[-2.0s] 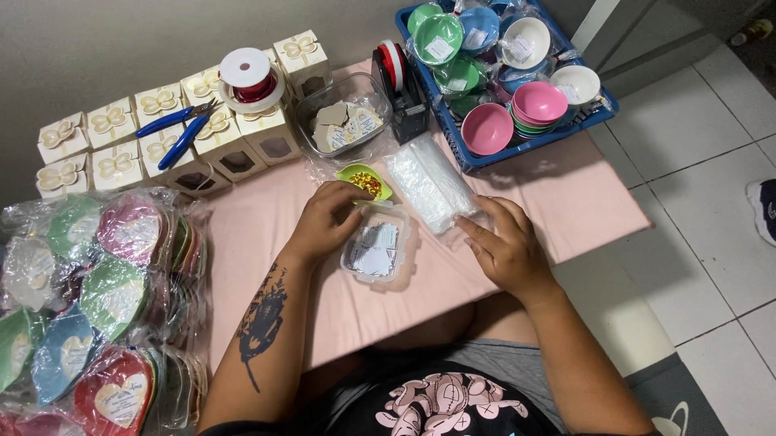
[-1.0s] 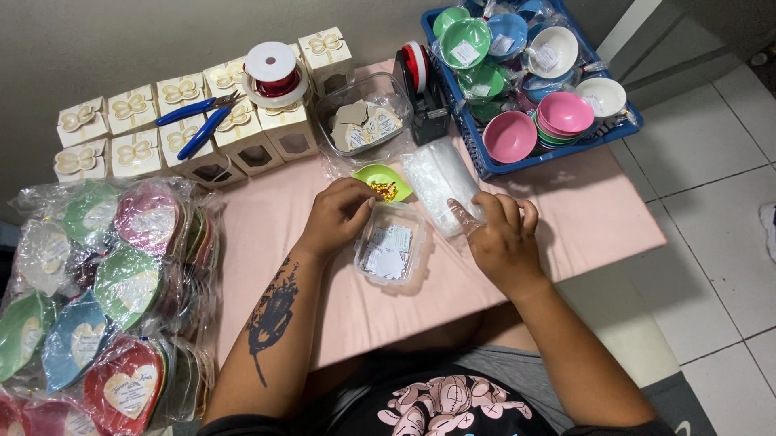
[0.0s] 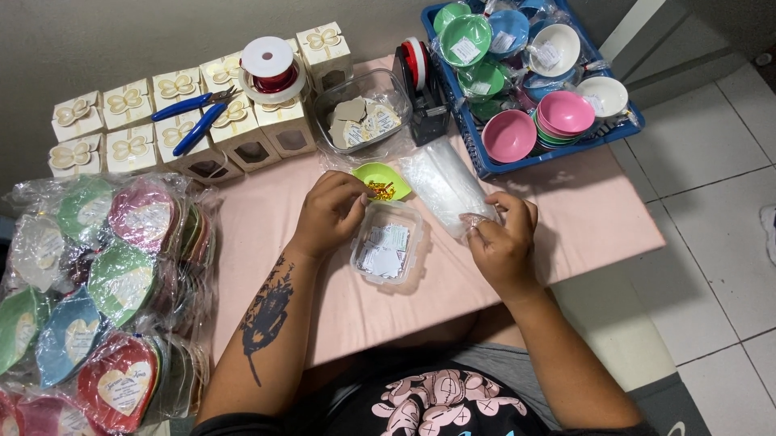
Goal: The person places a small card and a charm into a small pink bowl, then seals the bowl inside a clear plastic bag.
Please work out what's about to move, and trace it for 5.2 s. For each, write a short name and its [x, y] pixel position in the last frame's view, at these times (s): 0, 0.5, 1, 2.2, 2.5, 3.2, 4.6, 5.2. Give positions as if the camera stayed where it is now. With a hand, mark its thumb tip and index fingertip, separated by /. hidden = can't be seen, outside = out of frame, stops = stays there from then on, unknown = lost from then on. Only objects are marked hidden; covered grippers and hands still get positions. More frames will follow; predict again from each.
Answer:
clear plastic bag: [446, 188] [447, 179] [447, 182] [524, 235] [532, 215] [358, 159] [346, 180] [336, 167]
left hand: [367, 195]/[373, 194] [453, 269]/[470, 241] [454, 250]/[453, 223] [461, 251]/[460, 225] [484, 261]/[474, 207] [309, 172]/[321, 167] [333, 189]/[345, 168] [286, 166]/[308, 141]
right hand: [474, 222]/[479, 232] [476, 219]/[475, 219] [468, 223]/[472, 225] [591, 211]/[577, 219] [593, 186]/[584, 189] [396, 126]/[385, 117] [350, 203]/[335, 200] [356, 210]/[356, 205]

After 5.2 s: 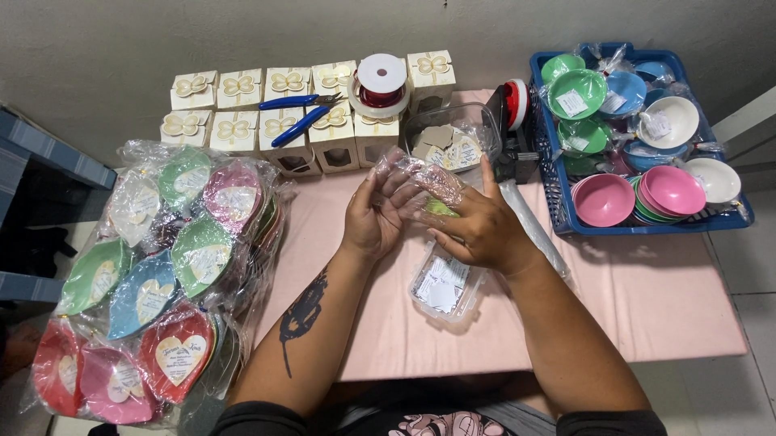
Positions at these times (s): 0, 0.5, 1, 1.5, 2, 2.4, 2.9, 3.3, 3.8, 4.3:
small pink bowl: [604, 200] [604, 200] [604, 200] [604, 200] [605, 196] [608, 198] [500, 183] [482, 178] [454, 189] [448, 184]
clear plastic bag: [418, 184] [412, 184] [393, 162] [414, 169] [415, 170] [414, 172] [409, 167] [403, 162] [412, 162] [424, 169]
left hand: [372, 172]/[396, 153] [367, 170]/[376, 151] [378, 174]/[381, 172] [405, 182]/[404, 185] [406, 184]/[403, 186] [406, 186]/[402, 189] [399, 180]/[397, 183] [399, 177]/[398, 179] [428, 187]/[423, 169] [444, 202]/[428, 163]
right hand: [430, 230]/[429, 225] [430, 226]/[416, 214] [461, 193]/[454, 179] [606, 168]/[610, 153] [618, 184]/[621, 171] [624, 182]/[627, 173] [516, 175]/[525, 172] [508, 174]/[513, 176] [476, 180]/[483, 183] [471, 170]/[474, 168]

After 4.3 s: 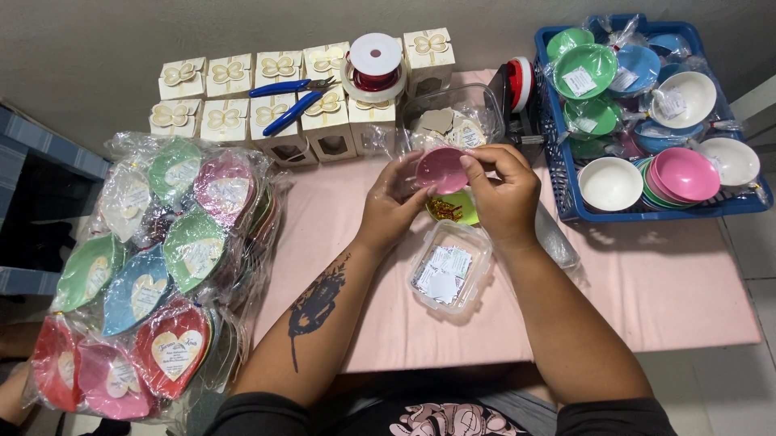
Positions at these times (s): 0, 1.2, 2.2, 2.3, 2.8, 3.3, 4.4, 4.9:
small pink bowl: [443, 171] [429, 178] [406, 176] [407, 174] [407, 175] [403, 173] [404, 178] [408, 178]
clear plastic bag: [418, 155] [434, 175] [422, 172] stops
small white printed card: hidden hidden hidden hidden hidden [453, 253] [443, 175] [446, 181]
left hand: [440, 189]/[422, 148] [415, 176]/[413, 149] [397, 164]/[397, 149] [397, 163]/[397, 148] [396, 163]/[396, 148] [391, 159]/[396, 147] [394, 164]/[402, 154] [396, 164]/[405, 154]
right hand: [467, 156]/[470, 153] [453, 171]/[460, 160] [444, 293]/[438, 270] [444, 298]/[436, 277] [440, 280]/[444, 273] [454, 247]/[443, 245] [457, 176]/[457, 162] [453, 180]/[451, 172]

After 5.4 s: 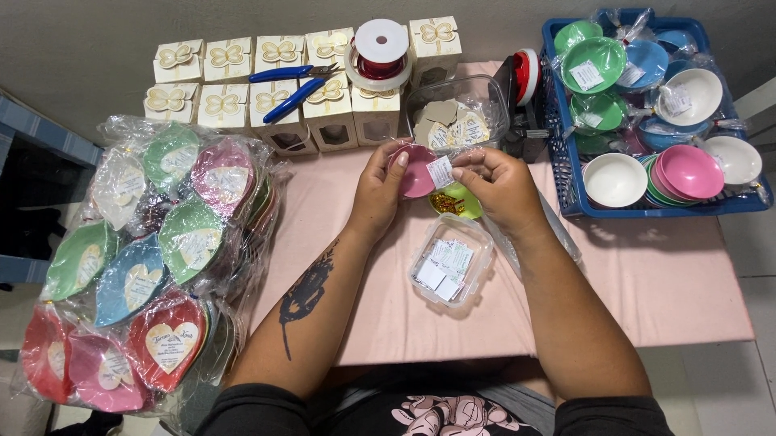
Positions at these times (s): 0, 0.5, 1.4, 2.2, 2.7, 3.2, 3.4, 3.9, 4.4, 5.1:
small pink bowl: [415, 171] [416, 170] [433, 163] [436, 168] [451, 151] [430, 164] [428, 161] [419, 179] [385, 159] [399, 169]
clear plastic bag: [430, 165] [432, 163] [441, 160] [445, 165] [451, 156] [439, 161] [438, 158] [436, 170] [385, 136] [402, 152]
small white printed card: [440, 172] [428, 176] [429, 177] [441, 180] [447, 166] [428, 167] [426, 163] hidden hidden hidden
left hand: [407, 159]/[411, 144] [405, 158]/[414, 146] [394, 160]/[408, 142] [383, 151]/[409, 140] [388, 148]/[408, 137] [415, 160]/[413, 135] [427, 173]/[401, 123] [444, 194]/[434, 153] [354, 149]/[384, 132] [378, 155]/[411, 143]
right hand: [453, 173]/[454, 157] [451, 171]/[451, 156] [462, 163]/[460, 159] [467, 160]/[463, 170] [481, 149]/[473, 149] [465, 155]/[460, 146] [466, 151]/[463, 143] [459, 160]/[448, 157] [422, 198]/[409, 177] [425, 191]/[411, 165]

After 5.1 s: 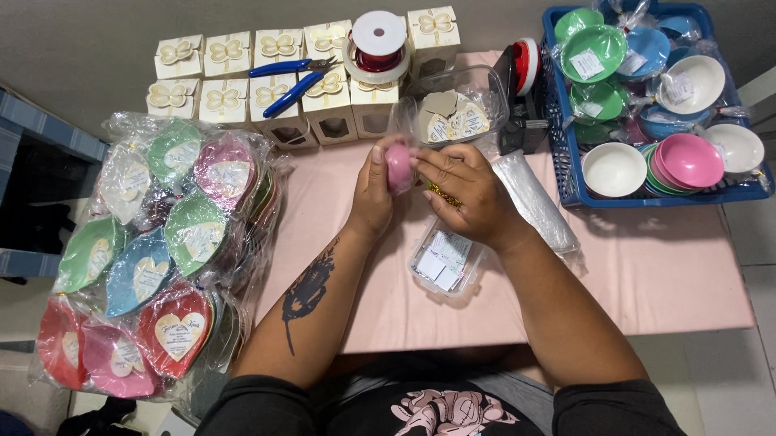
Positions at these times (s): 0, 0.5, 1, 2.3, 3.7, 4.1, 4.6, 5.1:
small pink bowl: [398, 166] [411, 179] [420, 183] [402, 177] [413, 170] [423, 172] [420, 180] [416, 186]
clear plastic bag: [401, 149] [417, 166] [428, 168] [411, 165] [427, 161] [437, 166] [432, 171] [428, 178]
left hand: [377, 153]/[410, 139] [394, 162]/[426, 152] [412, 171]/[432, 155] [423, 175]/[425, 151] [420, 177]/[419, 151] [430, 184]/[428, 151] [442, 193]/[432, 153] [434, 190]/[432, 167]
right hand: [425, 189]/[410, 162] [417, 196]/[419, 169] [425, 182]/[424, 173] [427, 182]/[435, 161] [433, 177]/[431, 167] [426, 185]/[437, 157] [439, 171]/[443, 166] [435, 179]/[446, 172]

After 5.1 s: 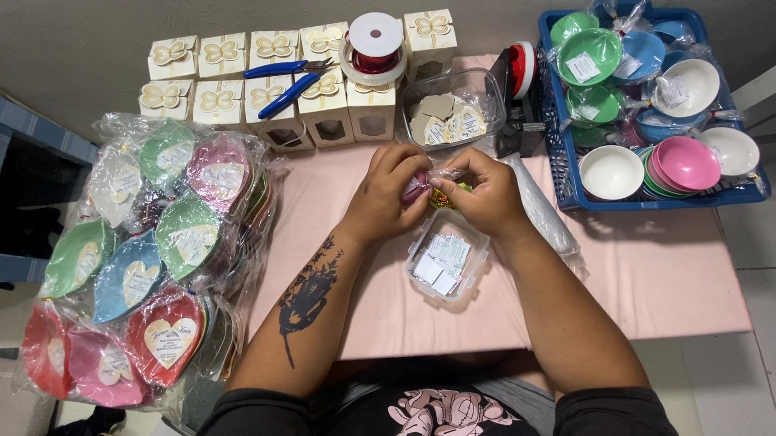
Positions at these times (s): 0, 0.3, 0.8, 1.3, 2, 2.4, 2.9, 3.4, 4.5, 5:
clear plastic bag: [426, 180] [422, 184] [414, 185] [414, 186] [416, 187] [417, 179] [413, 182] [407, 176] [410, 176] [414, 200]
left hand: [432, 193]/[429, 169] [428, 192]/[429, 176] [429, 194]/[427, 179] [430, 195]/[427, 181] [427, 191]/[424, 180] [433, 191]/[429, 165] [426, 192]/[427, 180] [402, 164]/[408, 158] [409, 176]/[411, 172] [420, 203]/[426, 198]
right hand: [432, 182]/[444, 175] [428, 182]/[438, 179] [438, 180]/[422, 169] [439, 179]/[428, 181] [431, 188]/[429, 181] [435, 180]/[430, 176] [432, 177]/[429, 173] [422, 186]/[415, 173] [430, 184]/[427, 160] [421, 194]/[417, 186]

